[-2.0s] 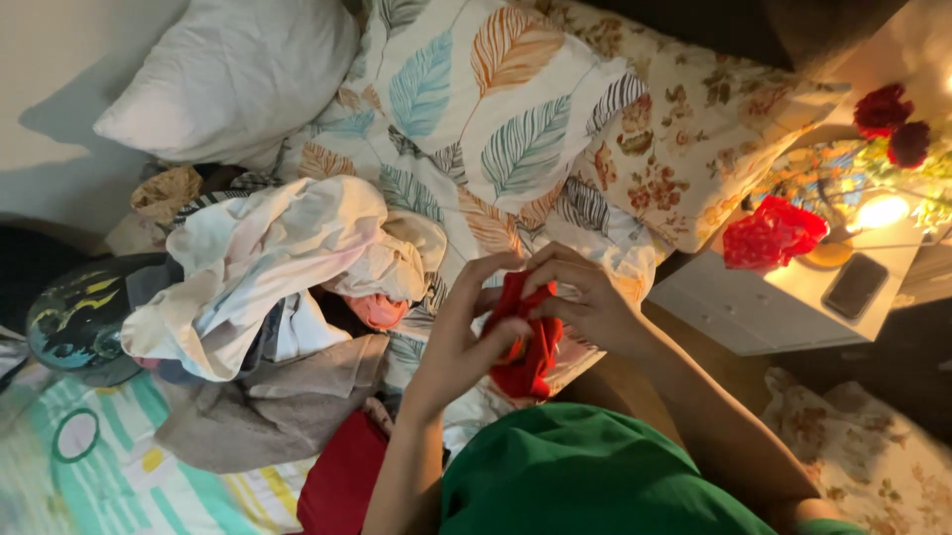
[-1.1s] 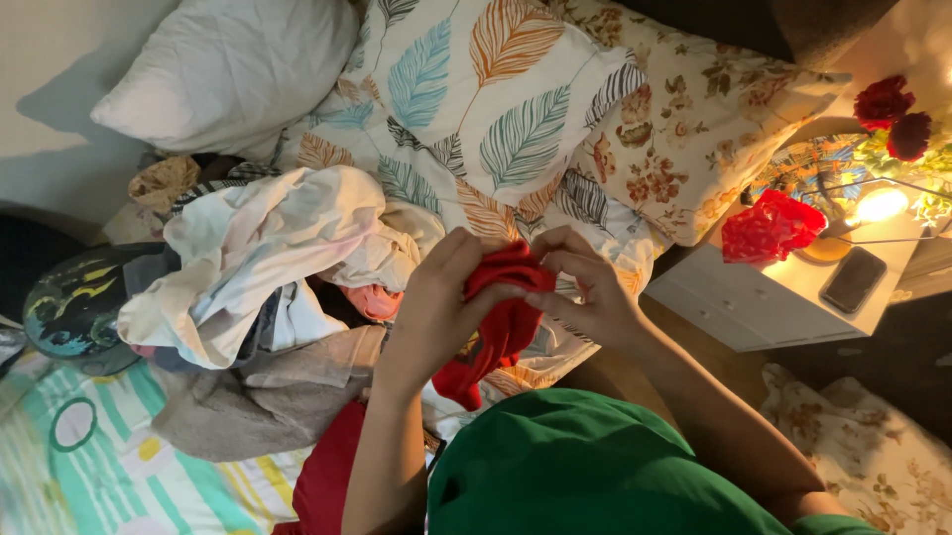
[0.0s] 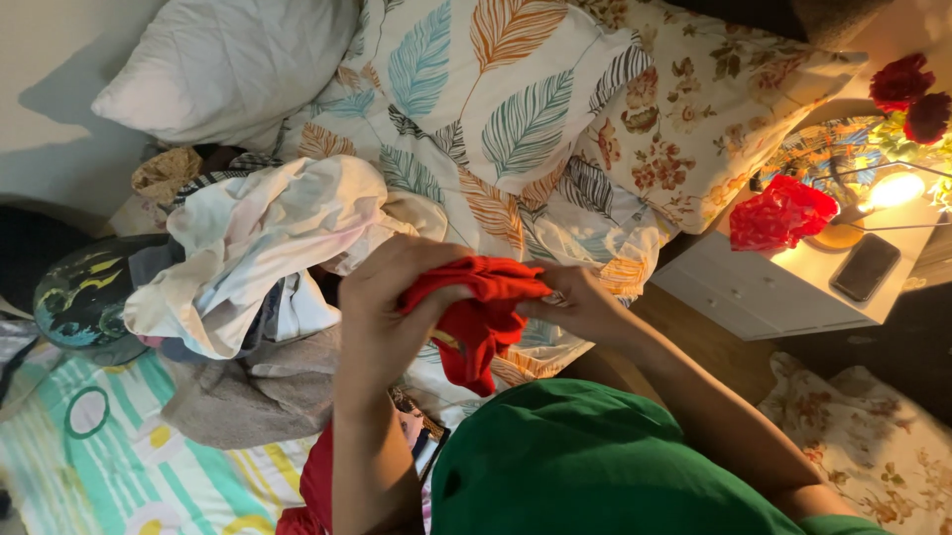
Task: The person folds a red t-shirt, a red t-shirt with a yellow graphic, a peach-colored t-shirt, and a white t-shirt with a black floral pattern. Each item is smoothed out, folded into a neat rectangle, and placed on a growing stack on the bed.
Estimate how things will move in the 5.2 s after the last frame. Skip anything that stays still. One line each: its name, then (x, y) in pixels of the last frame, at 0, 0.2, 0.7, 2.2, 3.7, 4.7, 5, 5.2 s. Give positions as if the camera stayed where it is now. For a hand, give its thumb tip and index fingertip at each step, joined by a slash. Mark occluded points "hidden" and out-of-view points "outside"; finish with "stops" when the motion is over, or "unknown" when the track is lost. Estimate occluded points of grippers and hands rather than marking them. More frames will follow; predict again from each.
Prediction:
red t-shirt with yellow graphic: (476, 312) (479, 315) (462, 307) (473, 271) (499, 259) (503, 274) (512, 269) (505, 263)
left hand: (462, 292)/(457, 256) (442, 313)/(441, 263) (437, 281)/(435, 252) (375, 276)/(368, 249) (446, 365)/(451, 348) (512, 318)/(492, 301) (510, 317)/(493, 299) (508, 310)/(489, 292)
right hand: (523, 315)/(522, 297) (541, 299)/(536, 285) (510, 343)/(506, 332) (585, 267)/(583, 259) (563, 319)/(548, 310) (565, 246)/(568, 240) (576, 214)/(572, 215) (571, 209)/(566, 214)

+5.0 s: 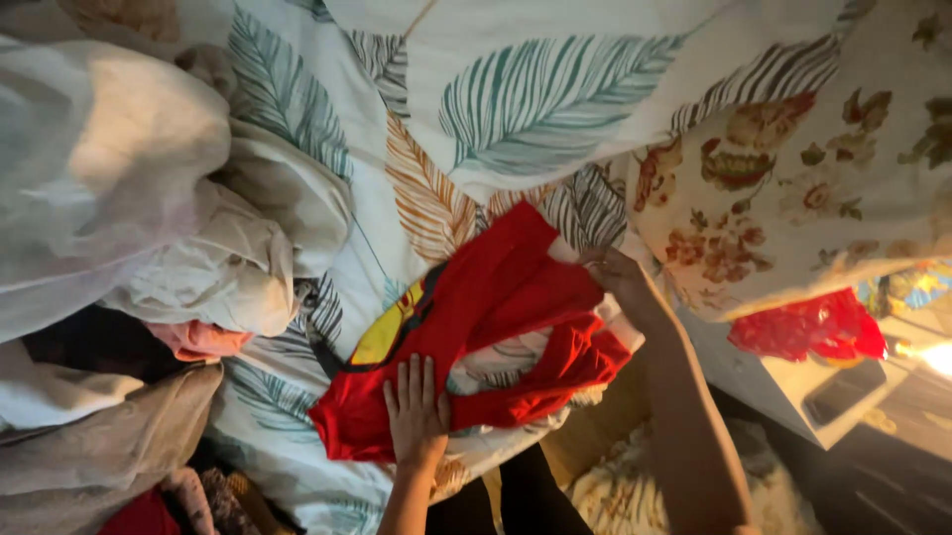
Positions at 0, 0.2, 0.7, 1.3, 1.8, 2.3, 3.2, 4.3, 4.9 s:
red t-shirt with yellow graphic: (469, 315) (461, 308) (454, 321) (452, 347) (434, 345) (440, 340) (445, 325) stops
left hand: (444, 392)/(425, 358) (445, 389)/(423, 355) (435, 409)/(430, 379) (341, 409)/(308, 432) (336, 399)/(271, 411) (458, 452)/(417, 428) (424, 439)/(404, 429) (447, 422)/(443, 412) (447, 421)/(447, 412)
right hand: (592, 260)/(584, 257) (589, 254)/(577, 252) (564, 243)/(580, 248) (550, 255)/(557, 246) (527, 250)/(552, 223) (569, 407)/(551, 378) (610, 358)/(604, 347) (588, 366)/(584, 347) (633, 408)/(615, 389)

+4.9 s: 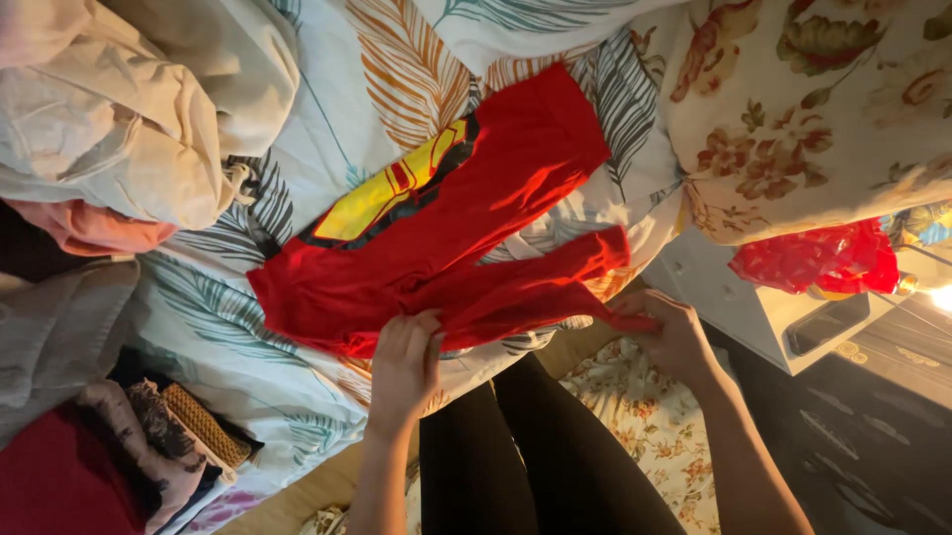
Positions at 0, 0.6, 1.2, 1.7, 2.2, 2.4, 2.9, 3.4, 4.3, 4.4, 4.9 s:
red t-shirt with yellow graphic: (434, 226) (437, 234) (435, 224) (434, 228) (431, 236) (421, 225) (410, 218) (418, 214) (409, 213) (411, 211) (432, 217)
left hand: (434, 334)/(435, 324) (445, 333)/(440, 315) (478, 330)/(468, 297) (473, 364)/(433, 317) (349, 350)/(342, 332) (348, 286)/(328, 300) (325, 284)/(316, 294) (358, 300)/(329, 306) (358, 275)/(315, 263) (389, 257)/(337, 237) (407, 236)/(371, 207)
right hand: (636, 332)/(621, 311) (645, 368)/(643, 355) (613, 301)/(610, 289) (622, 288)/(630, 274) (645, 227)/(638, 208) (571, 109)/(573, 102) (552, 120)/(559, 75) (593, 170)/(600, 129) (565, 123)/(558, 78) (502, 144)/(500, 94) (492, 165)/(485, 116)

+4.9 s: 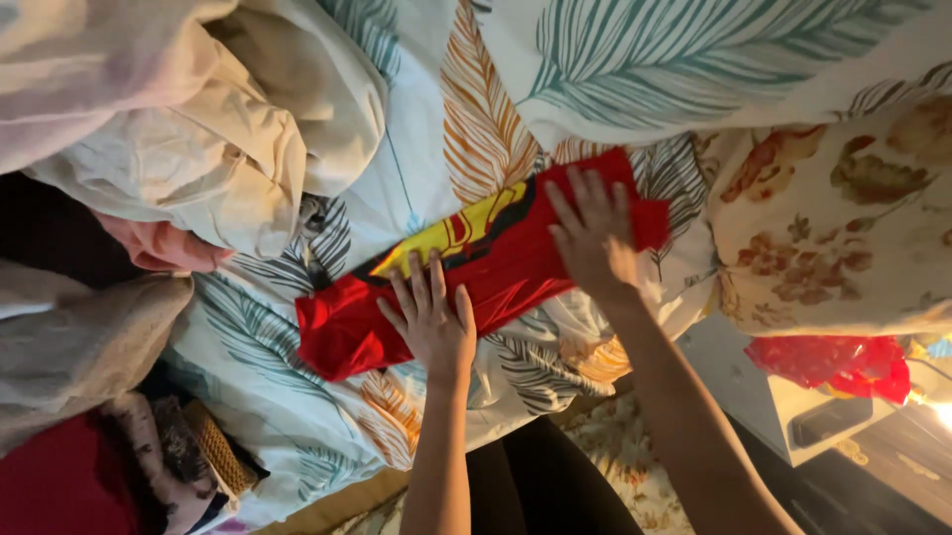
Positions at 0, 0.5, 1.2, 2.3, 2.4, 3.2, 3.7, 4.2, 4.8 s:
red t-shirt with yellow graphic: (488, 267) (482, 264) (342, 328) (351, 332) (343, 323) outside outside outside outside
left hand: (460, 282)/(433, 250) (486, 271)/(456, 237) (260, 425)/(227, 386) (306, 366)/(264, 349) (308, 360)/(267, 347) outside/(109, 510) outside outside outside
right hand: (552, 227)/(555, 182) (594, 224)/(603, 203) (331, 386)/(358, 348) (469, 367)/(462, 355) (469, 353)/(466, 340) (228, 447)/(234, 411) outside outside outside

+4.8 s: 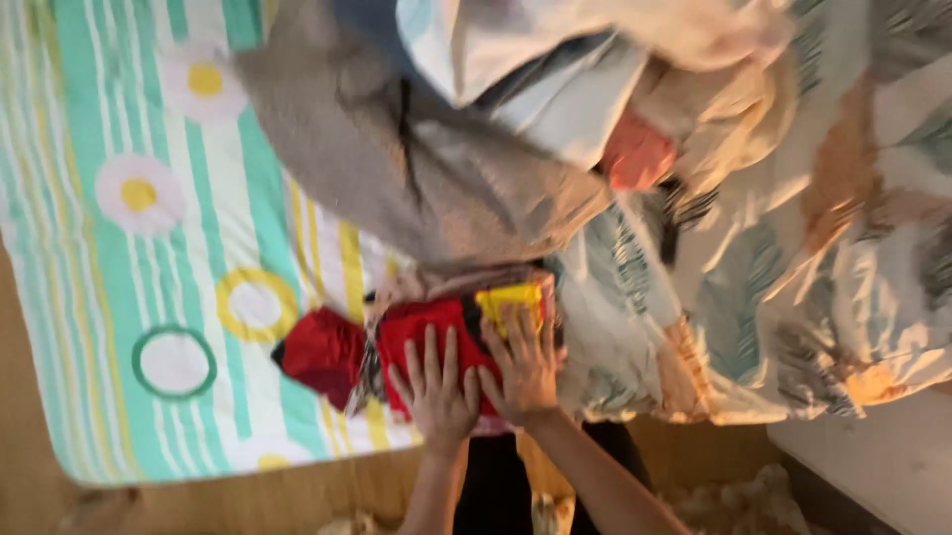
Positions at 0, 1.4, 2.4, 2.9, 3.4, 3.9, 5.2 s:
red t-shirt with yellow graphic: (461, 334) (615, 468) stops
peach-colored t-shirt: (637, 152) (637, 152) (637, 152) (633, 164) (745, 251) outside outside
left hand: (470, 369)/(448, 334) (900, 528)/(925, 449) (842, 394)/(826, 342) (794, 345)/(789, 288) (914, 489)/outside outside outside
right hand: (484, 364)/(489, 314) (876, 525)/(868, 524) (793, 309)/(790, 307) (653, 224)/(666, 219) (861, 422)/(858, 417) outside outside

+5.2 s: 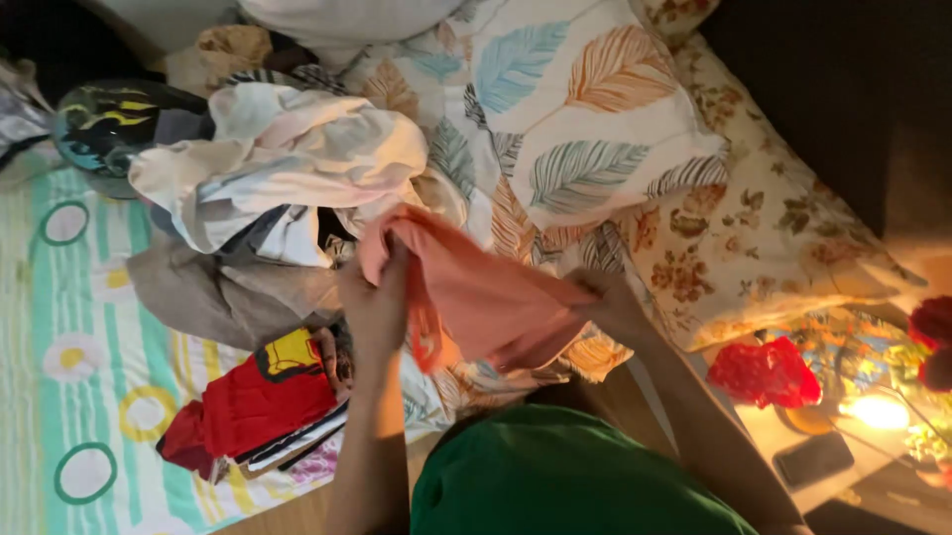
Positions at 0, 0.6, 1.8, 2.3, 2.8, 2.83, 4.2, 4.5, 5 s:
peach-colored t-shirt: (473, 294) (482, 307) (509, 315) (521, 322) (524, 325) (524, 325) (546, 317) (562, 301) (539, 314)
left hand: (406, 255)/(413, 254) (457, 298)/(460, 281) (480, 299)/(489, 286) (506, 317)/(512, 300) (524, 313)/(529, 304) (526, 312)/(530, 302) (521, 319)/(531, 300) (511, 296)/(523, 287) (532, 312)/(537, 283)
right hand: (570, 308)/(564, 290) (542, 307)/(528, 288) (567, 310)/(570, 297) (562, 317)/(579, 309) (554, 311)/(559, 304) (556, 310)/(560, 304) (596, 309)/(596, 295) (647, 264)/(641, 258) (579, 321)/(570, 291)

